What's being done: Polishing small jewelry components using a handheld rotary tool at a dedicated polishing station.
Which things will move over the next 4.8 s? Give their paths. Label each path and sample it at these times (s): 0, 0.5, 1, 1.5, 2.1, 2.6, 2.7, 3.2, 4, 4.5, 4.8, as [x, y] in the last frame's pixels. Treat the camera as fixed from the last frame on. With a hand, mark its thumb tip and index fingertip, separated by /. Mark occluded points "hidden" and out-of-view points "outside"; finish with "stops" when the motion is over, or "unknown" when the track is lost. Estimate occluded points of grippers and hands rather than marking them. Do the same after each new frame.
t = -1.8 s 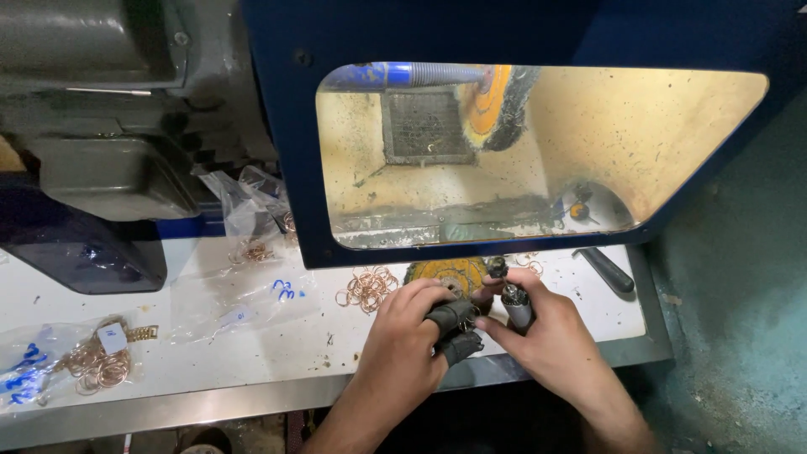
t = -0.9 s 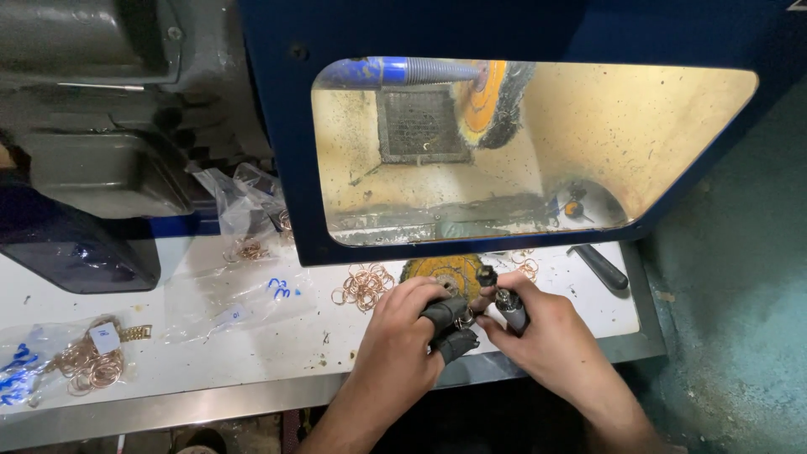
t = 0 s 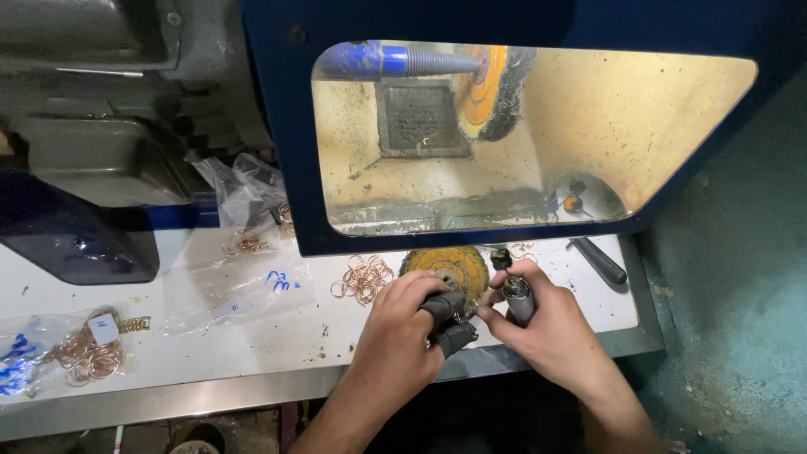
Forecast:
grey handheld rotary tool: [520, 299] [511, 299] [512, 307] [502, 308] [505, 318] [515, 302] [507, 299] [523, 296] [531, 277] [533, 309] [521, 320]
left hand: [436, 338]/[442, 318] [449, 332]/[443, 316] [445, 333]/[445, 314] [438, 335]/[445, 314] [439, 335]/[450, 307] [438, 335]/[447, 311] [440, 337]/[445, 317] [448, 332]/[448, 310] [444, 334]/[454, 306] [445, 331]/[455, 311] [435, 333]/[468, 299]
right hand: [483, 313]/[498, 286] [476, 313]/[489, 286] [476, 318]/[500, 292] [466, 320]/[490, 289] [470, 328]/[491, 287] [472, 315]/[495, 275] [465, 323]/[491, 274] [501, 295]/[515, 262] [510, 278]/[534, 259] [518, 312]/[534, 291] [497, 328]/[511, 302]

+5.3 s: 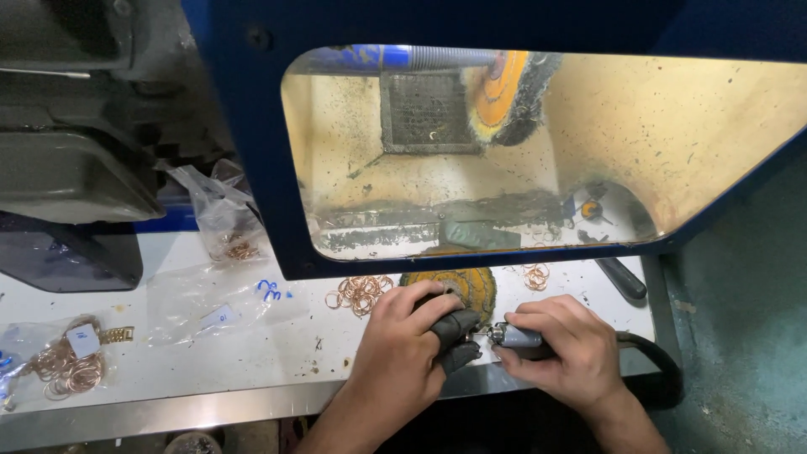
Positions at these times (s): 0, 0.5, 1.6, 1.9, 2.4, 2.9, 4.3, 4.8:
left hand: [438, 353]/[461, 319] [437, 354]/[457, 329] [448, 350]/[462, 323] [446, 348]/[465, 321] [455, 345]/[465, 324] [439, 349]/[461, 322] stops

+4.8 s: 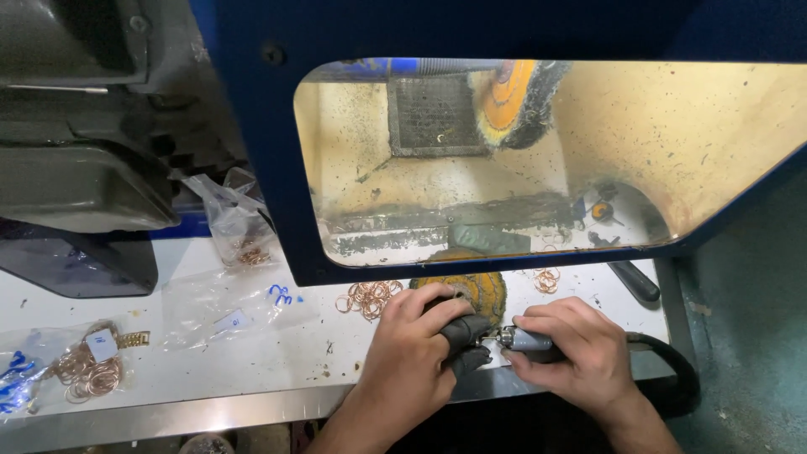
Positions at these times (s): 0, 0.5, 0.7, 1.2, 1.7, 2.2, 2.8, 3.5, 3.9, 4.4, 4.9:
grey handheld rotary tool: [531, 340] [534, 343] [534, 342] [529, 341] [534, 340] [534, 343] [534, 340] [602, 319] stops
small copper-colored rings: [482, 339] [483, 341] [480, 341] [482, 340] [482, 340] [483, 340] [484, 340] [481, 346] [480, 345] [478, 346] [361, 320]
left hand: [443, 357]/[477, 324] [458, 354]/[471, 325] [450, 355]/[469, 330] [471, 349]/[480, 324] [443, 358]/[471, 328] [447, 356]/[474, 328] [447, 359]/[467, 332] [463, 355]/[469, 337] [480, 356]/[473, 324] [478, 364]/[472, 328] [375, 319]/[357, 302]
right hand: [504, 348]/[519, 321] [506, 350]/[520, 325] [507, 348]/[520, 323] [503, 348]/[517, 322] [506, 346]/[519, 321] [506, 349]/[520, 324] [506, 347]/[520, 322] [577, 317]/[606, 304] [572, 317]/[598, 301] stops

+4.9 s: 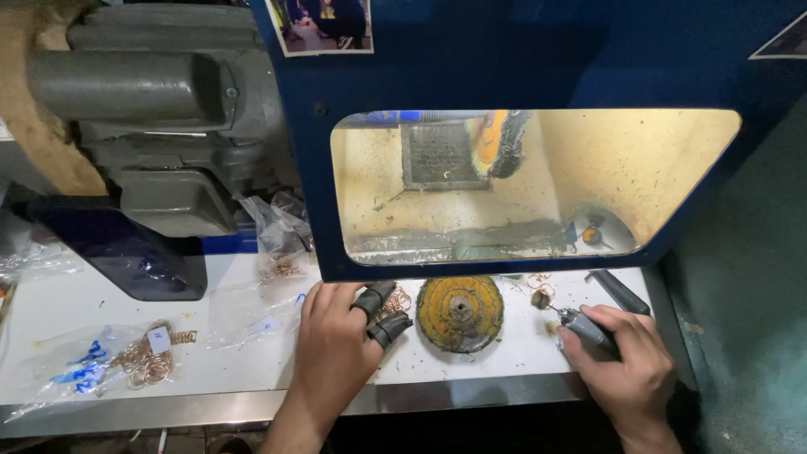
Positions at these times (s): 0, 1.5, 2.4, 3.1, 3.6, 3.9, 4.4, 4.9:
grey handheld rotary tool: [586, 330] [568, 270] [502, 316] [523, 329] [501, 317] [502, 328] [564, 301] [554, 274]
small copper-colored rings: [372, 325] [355, 376] [356, 375] hidden hidden hidden [467, 345] [474, 340]
left hand: [384, 325]/[369, 309] [395, 352]/[383, 321] [396, 357]/[385, 322] [452, 372]/[462, 332] [457, 365]/[455, 326] [452, 369]/[459, 323] [462, 360]/[453, 343] [465, 359]/[456, 339]
right hand: [564, 329]/[585, 312] [542, 274]/[556, 246] [483, 331]/[479, 296] [482, 345]/[503, 312] [478, 332]/[478, 295] [474, 342]/[486, 308] [539, 306]/[560, 283] [533, 279]/[545, 251]

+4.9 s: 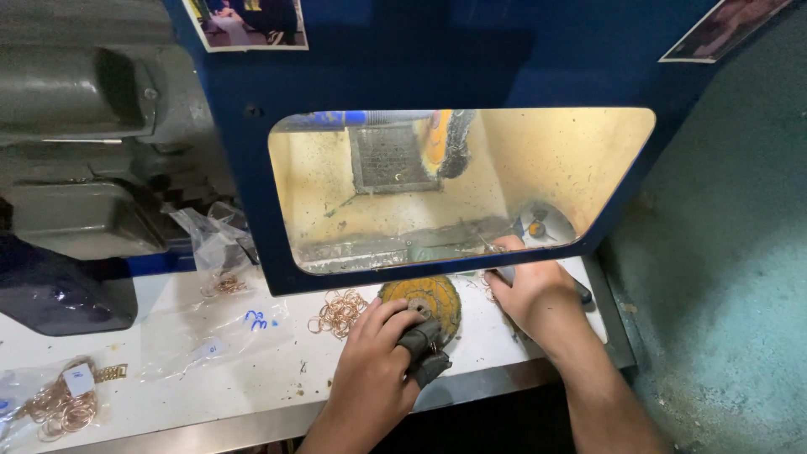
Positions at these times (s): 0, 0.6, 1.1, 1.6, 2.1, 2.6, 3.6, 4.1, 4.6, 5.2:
grey handheld rotary tool: [507, 270] [494, 305] [480, 310] [483, 321] [471, 328] [485, 316] [483, 311] [510, 307] [493, 302] [504, 343]
left hand: [429, 362]/[419, 343] [429, 366]/[431, 334] [433, 371]/[438, 350] [433, 360]/[429, 333] [417, 362]/[426, 343] [419, 367]/[427, 342] [419, 363]/[432, 340] [420, 363]/[426, 342] [422, 359]/[431, 337] [423, 358]/[435, 348]
right hand: [489, 276]/[497, 248] [464, 318]/[468, 283] [447, 328]/[462, 283] [454, 344]/[460, 301] [444, 344]/[451, 308] [447, 341]/[467, 290] [439, 351]/[482, 288] [496, 311]/[512, 289] [478, 307]/[492, 282] [481, 352]/[495, 327]

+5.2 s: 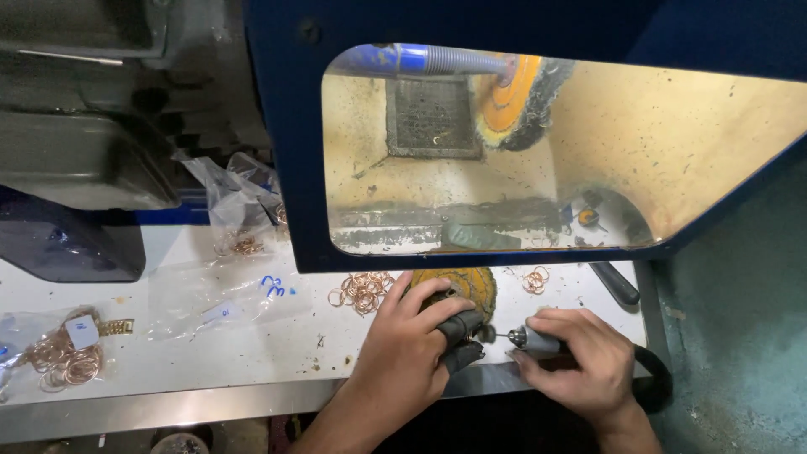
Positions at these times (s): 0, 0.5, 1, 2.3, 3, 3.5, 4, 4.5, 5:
grey handheld rotary tool: [540, 340] [522, 338] stops
left hand: [450, 348]/[463, 338] [440, 355]/[469, 331] [459, 348]/[482, 326] [463, 348]/[484, 326] [474, 346]/[485, 326] [474, 347]/[484, 326] [475, 347]/[485, 328] [465, 347]/[484, 328] [448, 349]/[481, 326]
right hand: [513, 347]/[532, 322] [497, 346]/[512, 320] stops

